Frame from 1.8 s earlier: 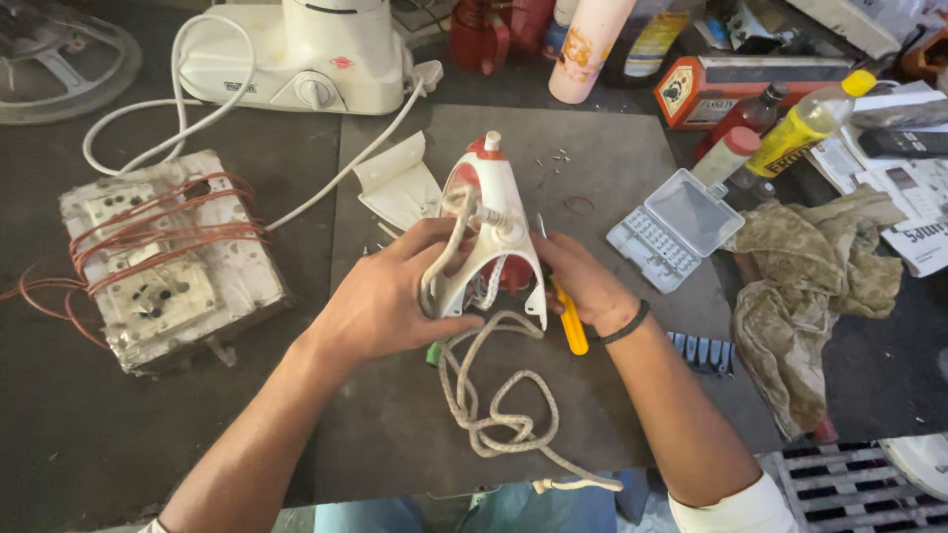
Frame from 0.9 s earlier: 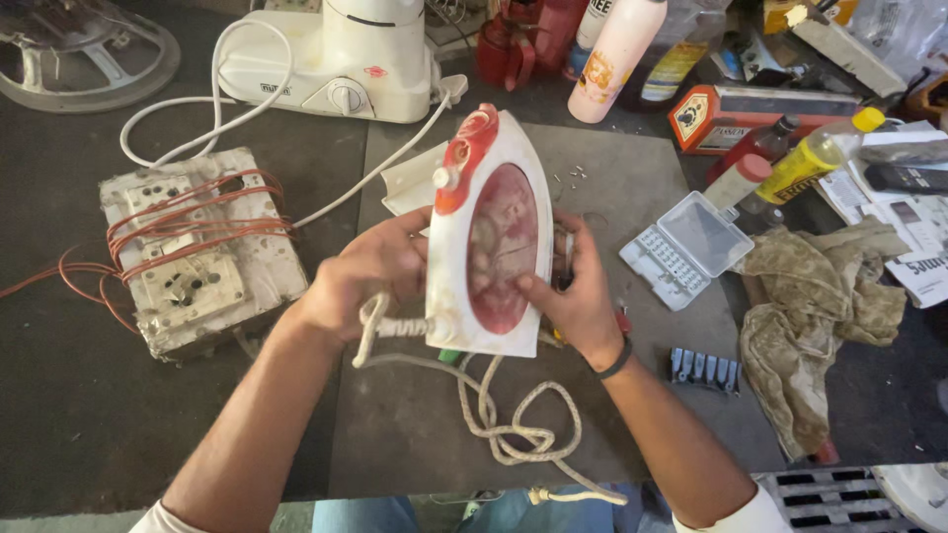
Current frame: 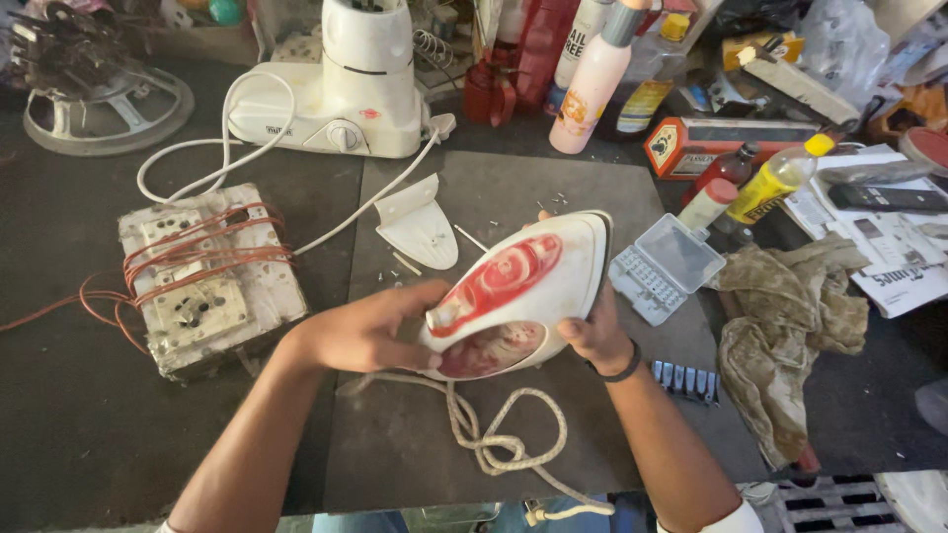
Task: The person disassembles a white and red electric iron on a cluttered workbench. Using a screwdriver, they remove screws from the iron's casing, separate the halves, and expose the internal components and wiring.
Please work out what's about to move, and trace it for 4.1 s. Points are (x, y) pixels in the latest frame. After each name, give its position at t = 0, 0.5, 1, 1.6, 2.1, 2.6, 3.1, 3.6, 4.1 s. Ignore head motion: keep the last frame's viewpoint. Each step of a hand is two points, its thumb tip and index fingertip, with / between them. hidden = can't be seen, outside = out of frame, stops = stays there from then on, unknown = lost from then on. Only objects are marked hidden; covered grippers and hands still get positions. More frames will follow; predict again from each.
white and red electric iron: (515, 296) (514, 299) (497, 300) (498, 295) (497, 295) (490, 301) (489, 307) (466, 301) (417, 273)
left hand: (436, 368)/(473, 308) (508, 301)/(496, 232) (476, 296)/(463, 233) (483, 295)/(469, 230) (482, 295)/(468, 230) (469, 293)/(452, 236) (472, 306)/(455, 244) (440, 289)/(422, 236) (369, 233)/(367, 205)
right hand: (559, 329)/(558, 221) (548, 336)/(543, 229) (557, 336)/(536, 240) (518, 342)/(528, 217) (531, 358)/(529, 224) (590, 325)/(537, 222) (565, 292)/(540, 222) (536, 289)/(516, 215) (467, 334)/(478, 215)

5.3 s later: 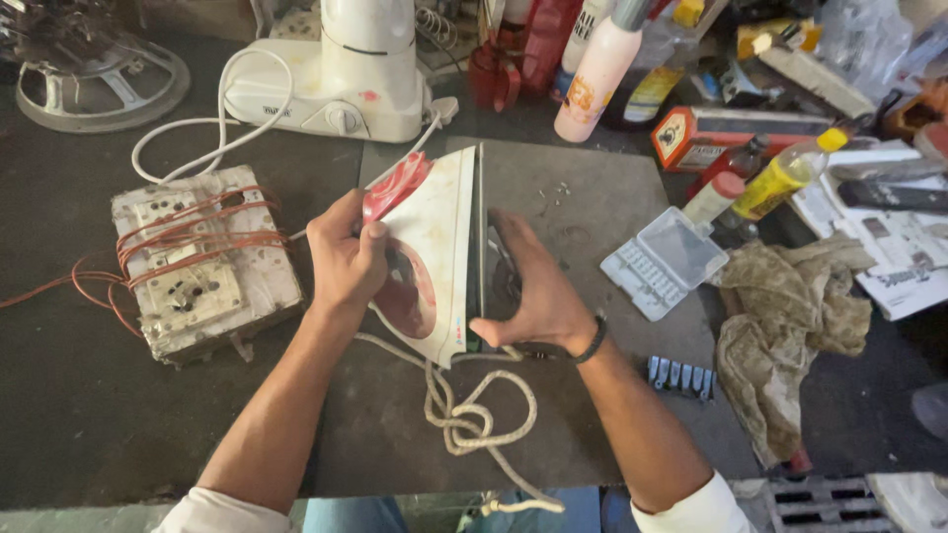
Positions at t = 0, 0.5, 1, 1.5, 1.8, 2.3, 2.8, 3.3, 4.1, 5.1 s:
white and red electric iron: (430, 256) (432, 254) (439, 255) (436, 249) (433, 246) (428, 249) (429, 249) (424, 256) (411, 275) (401, 285)
left hand: (385, 221)/(373, 221) (384, 212)/(380, 187) (474, 300)/(417, 170) (427, 291)/(396, 152) (419, 281)/(391, 139) (419, 231)/(384, 149) (427, 220)/(397, 145) (427, 203)/(395, 140) (428, 231)/(394, 164) (425, 230)/(401, 161)
right hand: (476, 328)/(492, 216) (467, 332)/(494, 211) (465, 328)/(491, 212) (456, 324)/(491, 208) (444, 323)/(484, 210) (439, 325)/(484, 205) (441, 322)/(489, 200) (452, 330)/(482, 208) (422, 188)/(422, 159) (502, 223)/(440, 166)

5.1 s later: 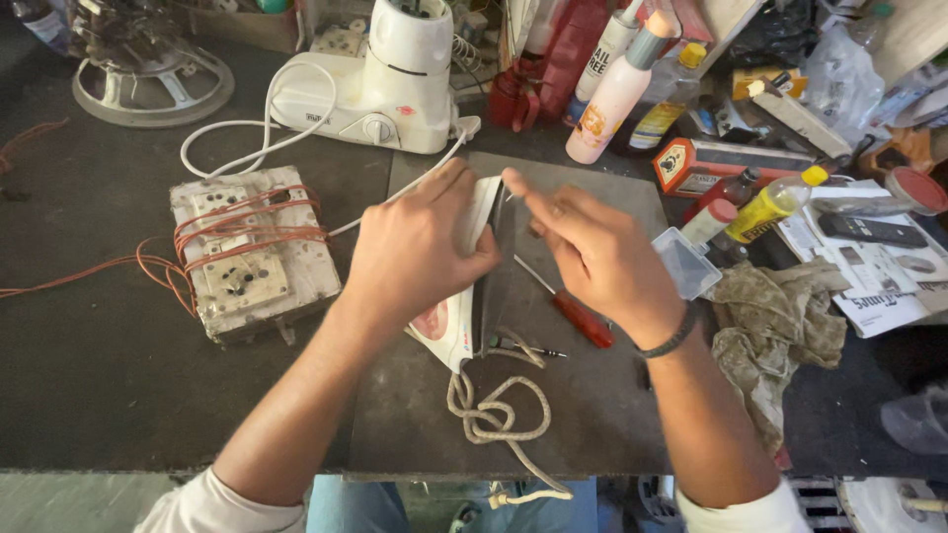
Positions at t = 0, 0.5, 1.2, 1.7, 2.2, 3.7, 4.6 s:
white and red electric iron: (462, 278) (477, 280) (486, 280) (493, 281) (496, 281) (495, 274) (476, 274)
yellow-handled screwdriver: (511, 197) (538, 225) (551, 231) (549, 231) (548, 227) (648, 228) (582, 178)
left hand: (486, 232)/(472, 173) (510, 236)/(489, 178) (521, 238)/(497, 182) (533, 235)/(507, 177) (538, 239)/(513, 180) (529, 241)/(510, 176) (504, 225)/(493, 162)
right hand: (555, 229)/(512, 178) (565, 253)/(548, 224) (580, 253)/(564, 233) (563, 260)/(563, 254) (562, 256)/(570, 259) (643, 190)/(607, 240) (529, 140)/(557, 201)

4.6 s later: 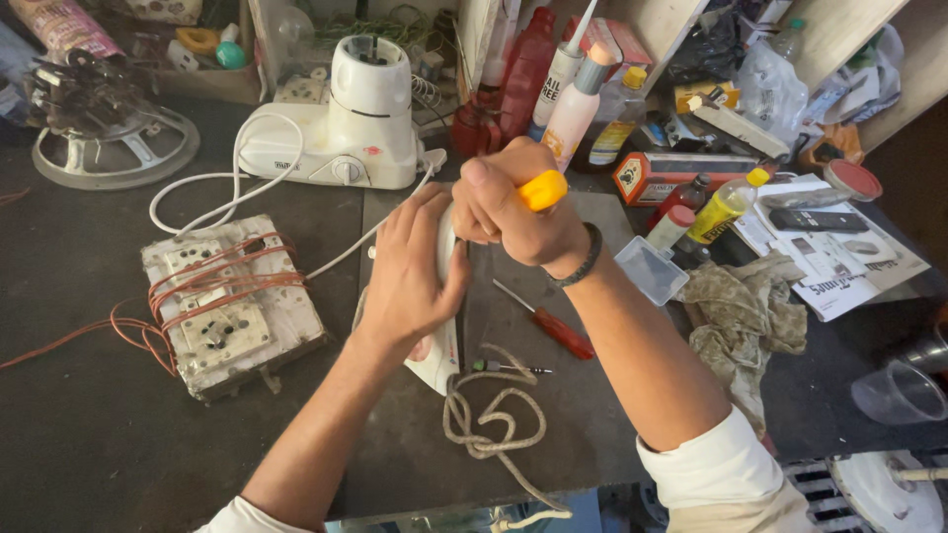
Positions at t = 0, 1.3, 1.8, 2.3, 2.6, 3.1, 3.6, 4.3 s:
white and red electric iron: (441, 299) (437, 291) (438, 339) (441, 299) (441, 295) (439, 297) stops
yellow-handled screwdriver: (526, 200) (499, 336) (379, 292) (508, 226) (429, 148) (600, 208) (566, 259) (492, 205)
left hand: (464, 249)/(446, 191) (455, 240)/(439, 188) (470, 261)/(460, 202) (469, 254)/(448, 199) (471, 260)/(449, 201) (454, 253)/(441, 198) (452, 249)/(438, 194) (445, 248)/(432, 189)
right hand: (472, 170)/(507, 223) (439, 307)/(475, 293) (352, 272)/(396, 259) (441, 205)/(486, 228) (370, 150)/(431, 164) (614, 198)/(575, 228) (583, 267)/(548, 270) (424, 176)/(456, 225)

